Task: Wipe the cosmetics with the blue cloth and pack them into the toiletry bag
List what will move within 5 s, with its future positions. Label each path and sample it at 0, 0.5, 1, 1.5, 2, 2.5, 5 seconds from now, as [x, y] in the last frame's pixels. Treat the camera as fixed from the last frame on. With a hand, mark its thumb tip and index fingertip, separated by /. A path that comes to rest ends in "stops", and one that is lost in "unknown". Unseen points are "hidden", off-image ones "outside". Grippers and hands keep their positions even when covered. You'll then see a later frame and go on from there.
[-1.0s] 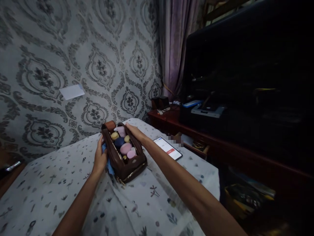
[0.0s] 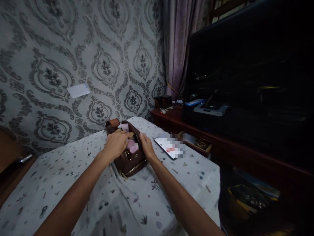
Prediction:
blue cloth: [111, 159] [115, 157] [117, 155] [117, 154] [117, 152] [120, 152] [117, 152]
left hand: [127, 139]/[132, 136] [127, 139]/[134, 136] [128, 140]/[131, 136] [128, 148]/[131, 141] [128, 146]/[130, 140] [132, 143]/[133, 142] [107, 141]/[107, 137]
right hand: [140, 132]/[134, 133] [141, 133]/[134, 131] [138, 134]/[134, 131] [138, 134]/[134, 131] [137, 134]/[133, 131] [138, 134]/[133, 131] [128, 120]/[125, 125]

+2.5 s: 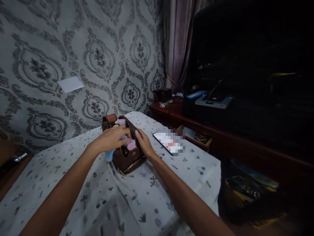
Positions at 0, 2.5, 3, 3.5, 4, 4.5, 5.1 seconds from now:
blue cloth: [110, 155] [107, 158] [90, 154] [88, 156] [86, 158] [84, 160] [84, 160]
left hand: [129, 140]/[131, 139] [103, 138]/[103, 134] [92, 156]/[92, 153] [105, 112]/[109, 120] [110, 114]/[106, 107] [114, 111]/[114, 111] [114, 119]/[116, 117]
right hand: [135, 130]/[131, 127] [125, 115]/[122, 121] [123, 120]/[120, 118] [123, 120]/[121, 118] [124, 120]/[122, 118] [125, 121]/[122, 117] [123, 129]/[120, 114]

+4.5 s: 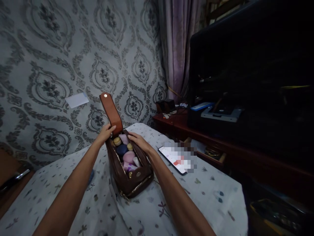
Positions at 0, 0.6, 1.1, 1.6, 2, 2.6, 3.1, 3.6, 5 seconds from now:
brown leather toiletry bag: [129, 165] [128, 166] [129, 165] [128, 164] [128, 165] [125, 162] [122, 165] stops
left hand: [117, 126]/[116, 125] [116, 134]/[119, 132] [115, 144]/[112, 136] [132, 168]/[126, 157] [130, 170]/[120, 154] [127, 172]/[126, 155] [125, 171]/[123, 154] [119, 153]/[113, 141] [111, 144]/[115, 137]
right hand: [127, 136]/[124, 131] [126, 146]/[123, 130] [129, 146]/[124, 134] [129, 148]/[124, 136] [129, 151]/[125, 139] [133, 154]/[134, 142] [131, 156]/[133, 144] [123, 149]/[129, 142] [121, 155]/[120, 146]

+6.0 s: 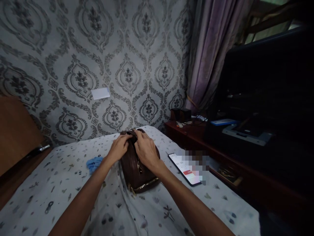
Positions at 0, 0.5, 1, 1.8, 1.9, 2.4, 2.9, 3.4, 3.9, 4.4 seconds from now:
left hand: [126, 142]/[132, 136] [127, 141]/[132, 137] [125, 138]/[126, 132] [142, 133]/[146, 138] stops
right hand: [139, 141]/[134, 134] [138, 147]/[140, 138] [137, 150]/[139, 140] [136, 151]/[138, 142] [134, 151]/[139, 142] [129, 153]/[138, 139] stops

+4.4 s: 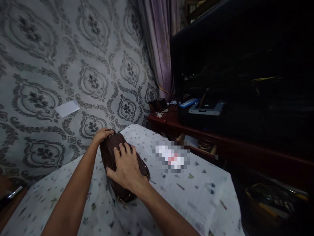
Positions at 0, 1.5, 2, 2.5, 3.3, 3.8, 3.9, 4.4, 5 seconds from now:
left hand: [114, 130]/[112, 133] [103, 132]/[103, 133] [103, 134]/[104, 137] [113, 128]/[109, 128] [111, 131]/[110, 132] [102, 138]/[102, 142] [101, 138]/[102, 142] [103, 140]/[104, 143] [118, 134]/[114, 137]
right hand: [107, 166]/[115, 147] [106, 168]/[112, 150] [105, 169]/[112, 151] [104, 170]/[112, 151] [104, 170]/[112, 152] [114, 161]/[112, 152] [115, 161]/[112, 152] [114, 160]/[112, 152] [112, 161]/[116, 150]

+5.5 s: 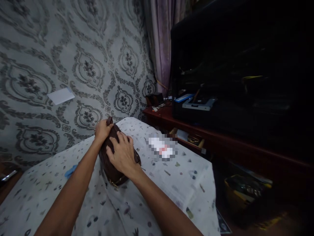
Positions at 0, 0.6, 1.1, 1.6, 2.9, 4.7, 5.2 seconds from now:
left hand: [113, 124]/[110, 126] [112, 123]/[111, 125] [100, 136]/[96, 135] [102, 142]/[99, 143] [98, 133]/[101, 134] [114, 125]/[110, 127] [115, 126]/[111, 129]

